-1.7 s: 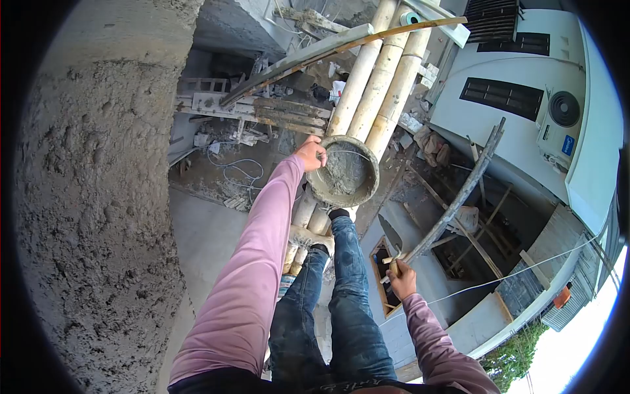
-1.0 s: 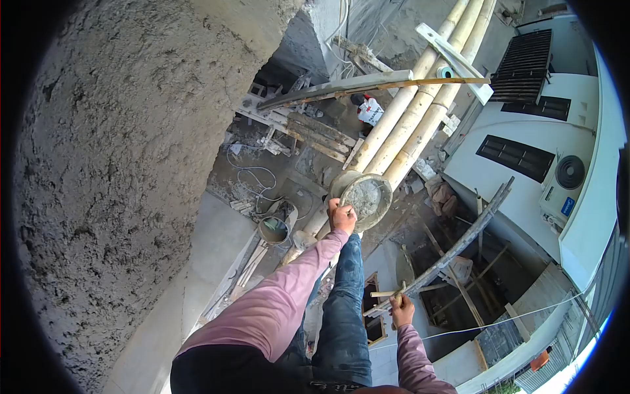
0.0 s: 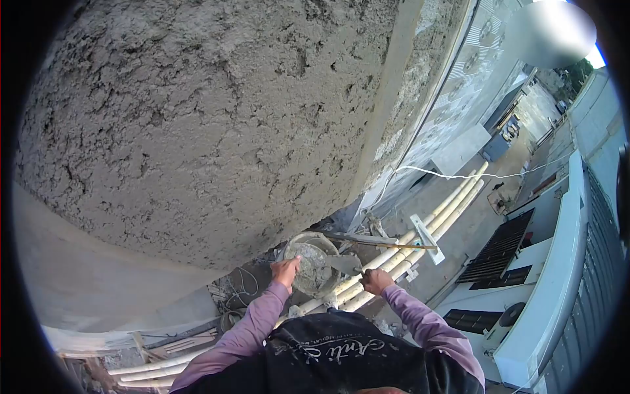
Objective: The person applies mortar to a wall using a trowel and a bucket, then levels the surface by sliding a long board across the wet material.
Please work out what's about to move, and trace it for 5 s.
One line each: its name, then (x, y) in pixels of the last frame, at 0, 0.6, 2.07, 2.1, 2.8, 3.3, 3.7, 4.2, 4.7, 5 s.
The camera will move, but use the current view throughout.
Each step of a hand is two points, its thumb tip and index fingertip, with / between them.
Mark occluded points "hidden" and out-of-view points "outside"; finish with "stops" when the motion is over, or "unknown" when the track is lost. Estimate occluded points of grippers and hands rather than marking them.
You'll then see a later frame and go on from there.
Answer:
mortar-coated white bucket with wire handle: (312, 263) (290, 269) (219, 322) (219, 322) (239, 312) (252, 305) (240, 305) (215, 326) (213, 339) (224, 331)
pointed steel trowel with wooden handle: (349, 267) (320, 270) hidden hidden (270, 294) (272, 296) (260, 300) hidden (233, 169) (302, 238)
left hand: (299, 258)/(295, 270) (282, 269)/(280, 284) (196, 319)/(198, 325) (196, 319)/(198, 326) (224, 312)/(224, 317) (231, 301)/(228, 305) (222, 303)/(221, 307) (199, 325)/(201, 327) (201, 332)/(204, 334) (213, 329)/(215, 331)
right hand: (365, 281)/(366, 280) (330, 276)/(334, 272) (560, 68)/(578, 89) (567, 61)/(586, 89) (276, 310)/(284, 304) (279, 309)/(285, 310) (269, 314)/(270, 318) unknown

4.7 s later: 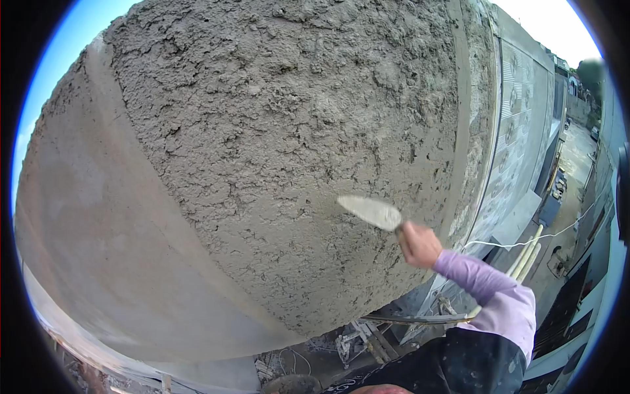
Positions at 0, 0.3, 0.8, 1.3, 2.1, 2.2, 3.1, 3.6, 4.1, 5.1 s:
mortar-coated white bucket with wire handle: (292, 385) (306, 379) (345, 345) (406, 303) (406, 312) (415, 312) (445, 320) (448, 327) (456, 315) (452, 328)
pointed steel trowel with wooden handle: (380, 217) (408, 284) (404, 295) (409, 313) (417, 314) (425, 321) (441, 295) (416, 245) (449, 311) (419, 234)
left hand: (283, 376)/(284, 380) (296, 376)/(295, 379) (339, 346)/(337, 349) (397, 307)/(395, 312) (416, 314)/(413, 320) (424, 316)/(422, 322) (458, 324)/(460, 326) (469, 323)/(469, 325) (474, 311)/(474, 315) (468, 324)/(470, 326)
right hand: (408, 224)/(410, 208) (412, 311)/(414, 306) (422, 304)/(424, 299) (426, 310)/(422, 308) (428, 306)/(425, 304) (432, 310)/(429, 310) (453, 282)/(449, 279) (422, 239)/(427, 239) (458, 302)/(455, 301) (427, 226)/(432, 226)

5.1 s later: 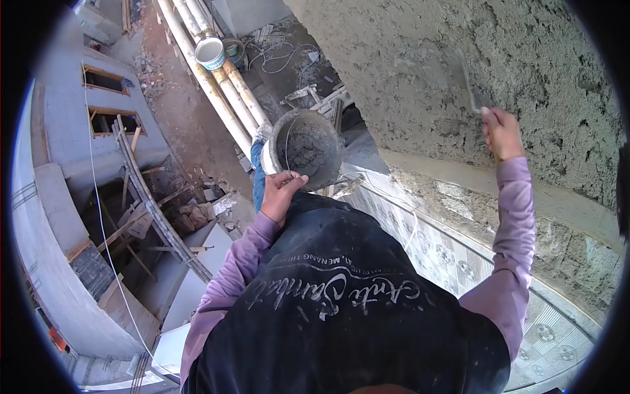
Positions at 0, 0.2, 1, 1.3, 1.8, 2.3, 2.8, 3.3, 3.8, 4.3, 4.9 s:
mortar-coated white bucket with wire handle: (303, 151) (310, 149) (321, 157) (323, 154) (330, 157) (332, 166) (332, 166) (320, 164) (325, 165) (311, 159) (300, 147)
pointed steel trowel with wooden handle: (471, 96) (529, 140) (334, 162) (387, 204) (498, 191) (449, 152) (455, 172) (421, 168) (343, 156) (318, 172) (455, 106)
left hand: (304, 180)/(301, 184) (313, 181)/(306, 184) (311, 193)/(307, 192) (313, 190)/(310, 188) (325, 191)/(318, 189) (321, 194)/(315, 191) (319, 195)/(315, 193) (315, 201)/(310, 198) (318, 203)/(312, 198) (302, 194)/(300, 193) (298, 181)/(296, 181)
right hand: (485, 111)/(483, 123) (537, 167)/(531, 174) (350, 183)/(355, 176) (424, 221)/(427, 213) (509, 217)/(505, 224) (461, 175)/(462, 173) (461, 204)/(472, 200) (432, 191)/(433, 195) (356, 172)/(359, 168) (341, 188)/(343, 181) (488, 121)/(479, 134)

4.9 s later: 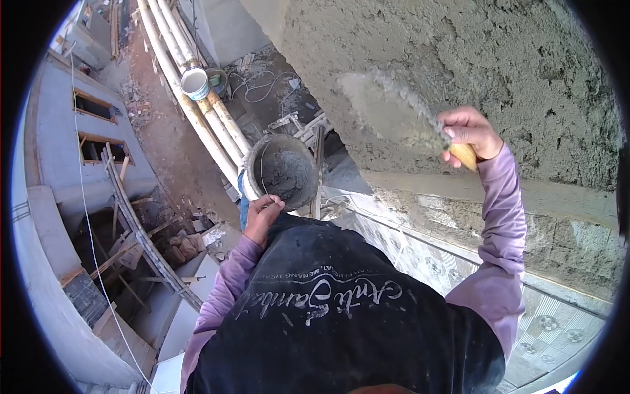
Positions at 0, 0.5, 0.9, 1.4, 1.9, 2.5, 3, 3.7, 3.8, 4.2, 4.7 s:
mortar-coated white bucket with wire handle: (282, 172) (300, 179) (304, 184) (299, 179) (301, 183) (302, 186) (305, 181) (303, 183) (304, 181) (299, 184) (285, 169)
pointed steel trowel with wooden handle: (413, 120) (366, 178) (312, 196) (393, 204) (554, 184) (450, 104) (506, 162) (477, 186) (410, 179) (312, 195) (340, 162)
left hand: (281, 204)/(280, 204) (297, 215)/(292, 213) (299, 221)/(294, 218) (288, 213)/(289, 214) (293, 216)/(292, 216) (293, 218)/(291, 219) (293, 212)/(293, 212) (296, 217)/(294, 212) (297, 215)/(295, 210) (299, 224)/(299, 217) (275, 207)/(278, 202)
right hand: (445, 128)/(439, 142) (389, 195)/(392, 186) (329, 210)/(332, 204) (439, 227)/(446, 216) (555, 210)/(544, 210) (457, 127)/(458, 131) (510, 193)/(520, 195) (484, 219)/(483, 221) (427, 209)/(431, 202) (332, 204)/(333, 199) (366, 183)/(371, 175)

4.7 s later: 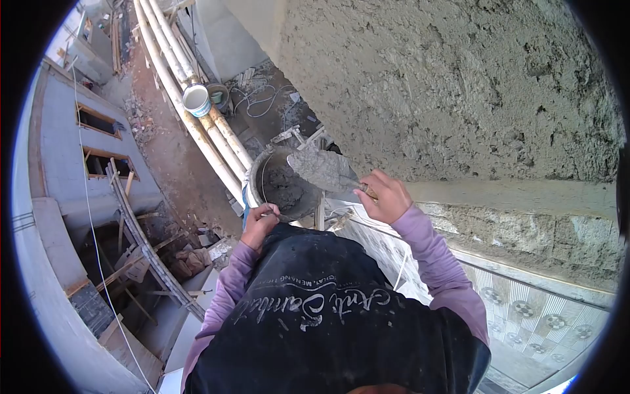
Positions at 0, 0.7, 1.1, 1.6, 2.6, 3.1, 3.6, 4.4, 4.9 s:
mortar-coated white bucket with wire handle: (283, 183) (279, 180) (288, 182) (294, 188) (283, 200) (280, 197) (287, 190) (288, 193) (280, 198)
pointed steel trowel with wooden handle: (335, 174) (520, 98) (394, 45) (497, 119) (407, 124) (363, 101) (433, 63) (344, 170) (395, 159)
left hand: (275, 220)/(278, 215) (275, 215)/(278, 210) (279, 218)/(281, 214) (285, 222)/(288, 218) (282, 238)/(283, 234) (279, 233)/(280, 230) (284, 228)/(285, 225) (279, 225)/(282, 222) (272, 236)/(276, 233)
right hand: (360, 194)/(365, 185) (530, 125)/(516, 127) (400, 66)/(404, 72) (501, 144)/(497, 147) (409, 135)/(407, 144) (372, 113)/(380, 117) (445, 85)/(451, 93) (366, 189)/(374, 181) (393, 163)/(395, 167)

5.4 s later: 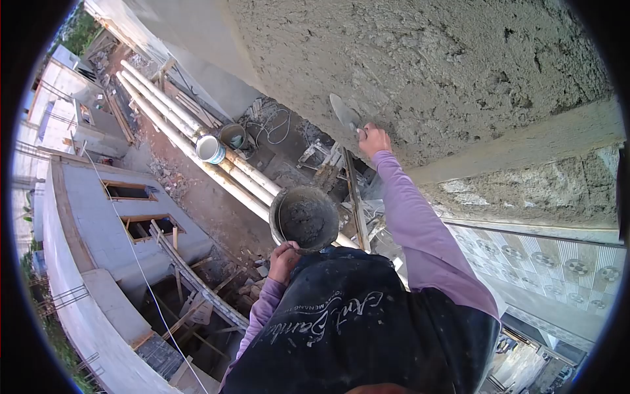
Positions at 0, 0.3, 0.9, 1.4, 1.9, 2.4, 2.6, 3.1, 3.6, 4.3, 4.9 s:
mortar-coated white bucket with wire handle: (304, 218) (305, 215) (309, 215) (310, 216) (314, 219) (318, 227) (311, 222) (301, 219) (292, 216) (290, 219) (308, 225)
pointed steel trowel with wooden handle: (348, 117) (376, 114) (481, 103) (344, 273) (357, 212) (336, 211) (329, 234) (323, 219) (324, 207) (315, 112) (323, 224)
left hand: (294, 251)/(297, 247) (297, 251)/(300, 245) (302, 247)/(305, 243) (303, 246)/(305, 241) (308, 253)/(311, 250) (317, 258)/(317, 256) (312, 257)/(312, 255) (305, 255)/(305, 251) (294, 248)/(296, 246) (294, 251)/(296, 247) (312, 254)/(313, 255)
right hand: (361, 131)/(368, 130) (395, 130)/(401, 130) (496, 134)/(500, 133) (389, 258)/(388, 246) (377, 222)/(379, 216) (358, 218)/(357, 212) (343, 239)/(343, 232) (347, 229)/(348, 222) (344, 219)/(347, 211) (331, 113)/(339, 123) (340, 236)/(342, 232)

